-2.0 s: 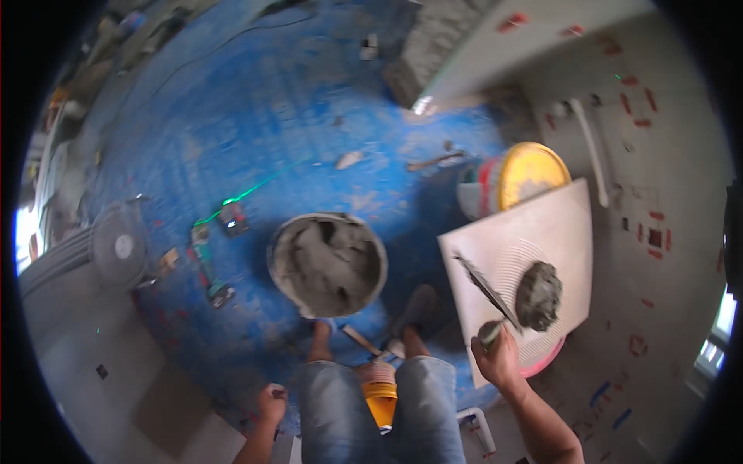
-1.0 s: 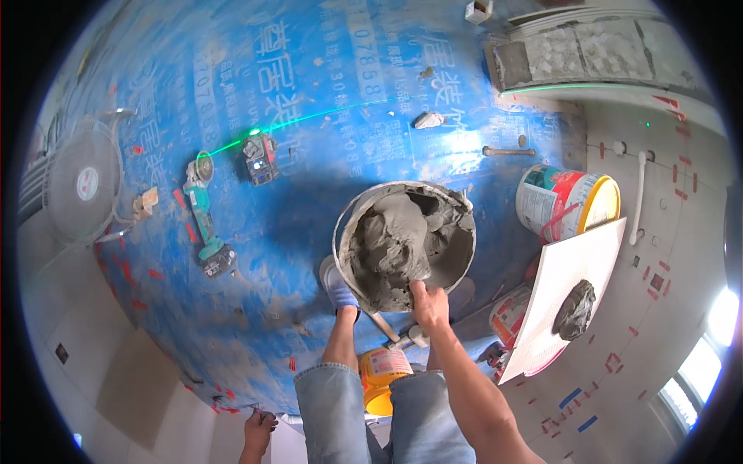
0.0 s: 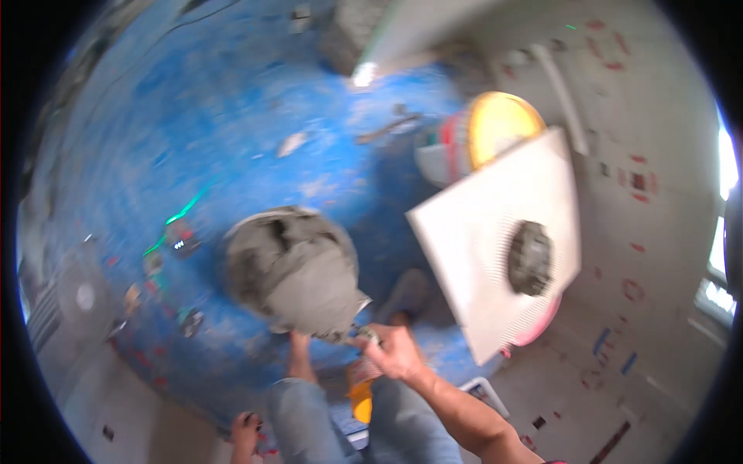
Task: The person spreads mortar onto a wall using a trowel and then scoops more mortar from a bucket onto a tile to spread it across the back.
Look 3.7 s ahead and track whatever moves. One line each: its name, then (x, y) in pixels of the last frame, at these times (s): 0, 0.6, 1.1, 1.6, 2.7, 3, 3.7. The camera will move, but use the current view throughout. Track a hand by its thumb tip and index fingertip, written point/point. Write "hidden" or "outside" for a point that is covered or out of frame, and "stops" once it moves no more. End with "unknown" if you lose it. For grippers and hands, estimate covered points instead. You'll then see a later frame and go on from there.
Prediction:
trowel with green handle: (339, 320) (557, 305) (525, 304) (517, 318) (491, 265) (538, 220) (536, 209)
left hand: (257, 414)/(259, 417) (334, 258)/(323, 270) (418, 208)/(401, 197) (402, 196)/(392, 197) (422, 198)/(408, 205) (423, 200)/(411, 207) (411, 199)/(403, 208)
right hand: (366, 339)/(375, 340) (551, 341)/(555, 341) (535, 324)/(518, 337) (516, 336)/(518, 341) (503, 293)/(501, 305) (537, 249)/(547, 253) (548, 238)/(539, 252)

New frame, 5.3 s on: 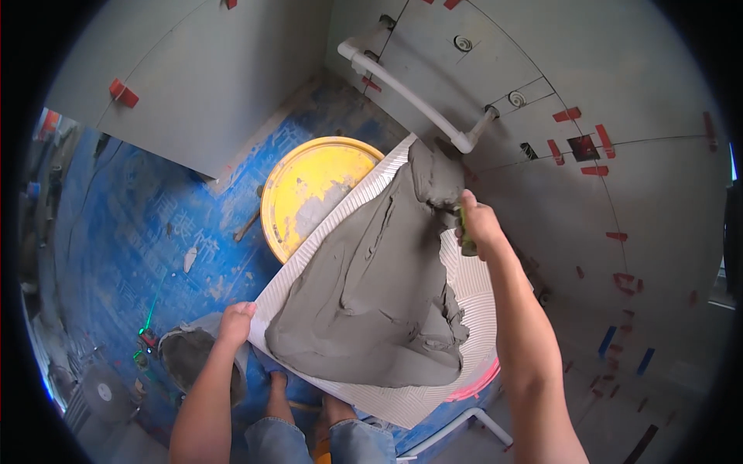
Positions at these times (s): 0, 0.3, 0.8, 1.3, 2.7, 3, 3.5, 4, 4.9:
trowel with green handle: (446, 191) (485, 221) (371, 297) (380, 225) (332, 324) (351, 246) (321, 304) (334, 355) (281, 334)
left hand: (252, 304)/(254, 310) (253, 306)/(254, 312) (254, 306)/(256, 312) (255, 303)/(256, 310) (259, 304)/(259, 310) (261, 303)/(261, 306) (257, 303)/(254, 316) (238, 366)/(246, 371) (243, 409)/(243, 413)
right hand: (462, 194)/(456, 222) (492, 238)/(490, 256) (405, 315)/(422, 324) (403, 234)/(413, 265) (370, 340)/(381, 360) (375, 286)/(401, 285) (348, 336)/(374, 332) (363, 379)/(380, 388) (303, 351)/(330, 343)

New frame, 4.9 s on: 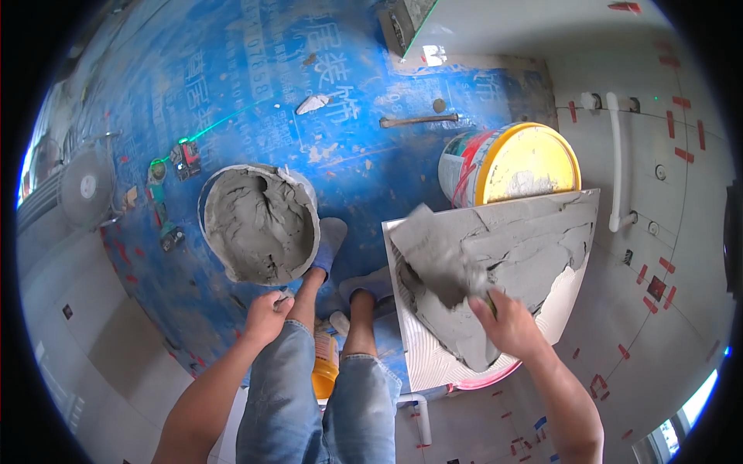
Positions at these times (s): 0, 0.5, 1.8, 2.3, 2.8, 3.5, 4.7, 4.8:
trowel with green handle: (450, 264) (435, 311) (432, 345) (424, 372) (411, 360) (349, 358) (352, 270) (341, 284)
left hand: (293, 300)/(284, 302) (261, 303)/(255, 305) (229, 312)/(229, 314) (199, 285)/(202, 285) (191, 281)/(192, 280) (191, 273)/(189, 275) (201, 296)/(201, 294) (198, 294)/(197, 291)
right hand: (480, 297)/(495, 302) (444, 350)/(463, 349) (431, 373)/(405, 372) (424, 388)/(398, 380) (379, 380)/(383, 390) (323, 368)/(325, 367) (337, 323)/(346, 318) (334, 334)/(344, 325)

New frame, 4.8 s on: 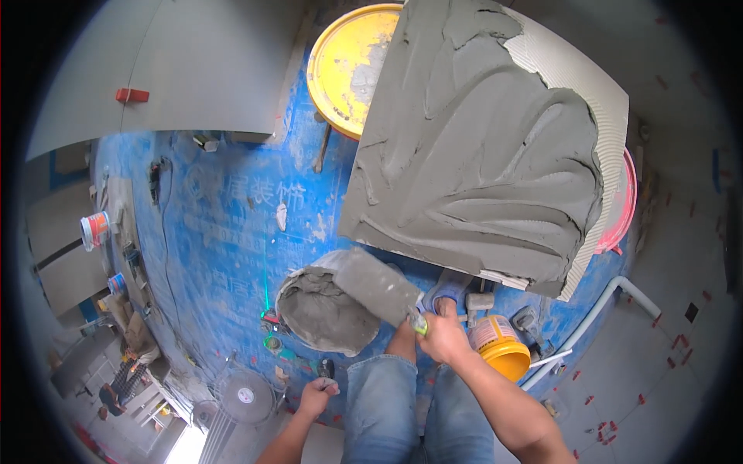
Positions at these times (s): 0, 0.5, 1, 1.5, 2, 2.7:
trowel with green handle: (385, 295) (437, 264) (458, 289) (506, 303) (518, 309) (566, 296)
left hand: (336, 386)/(336, 385) (324, 378)/(325, 378) (322, 379)/(322, 379) (322, 375)/(322, 376) (322, 368)/(322, 370) (326, 359)/(325, 362)
right hand: (420, 332)/(424, 318) (426, 316)/(443, 310) (458, 335)/(460, 332) (494, 339)/(498, 337) (505, 353)/(511, 348) (569, 314)/(550, 318)

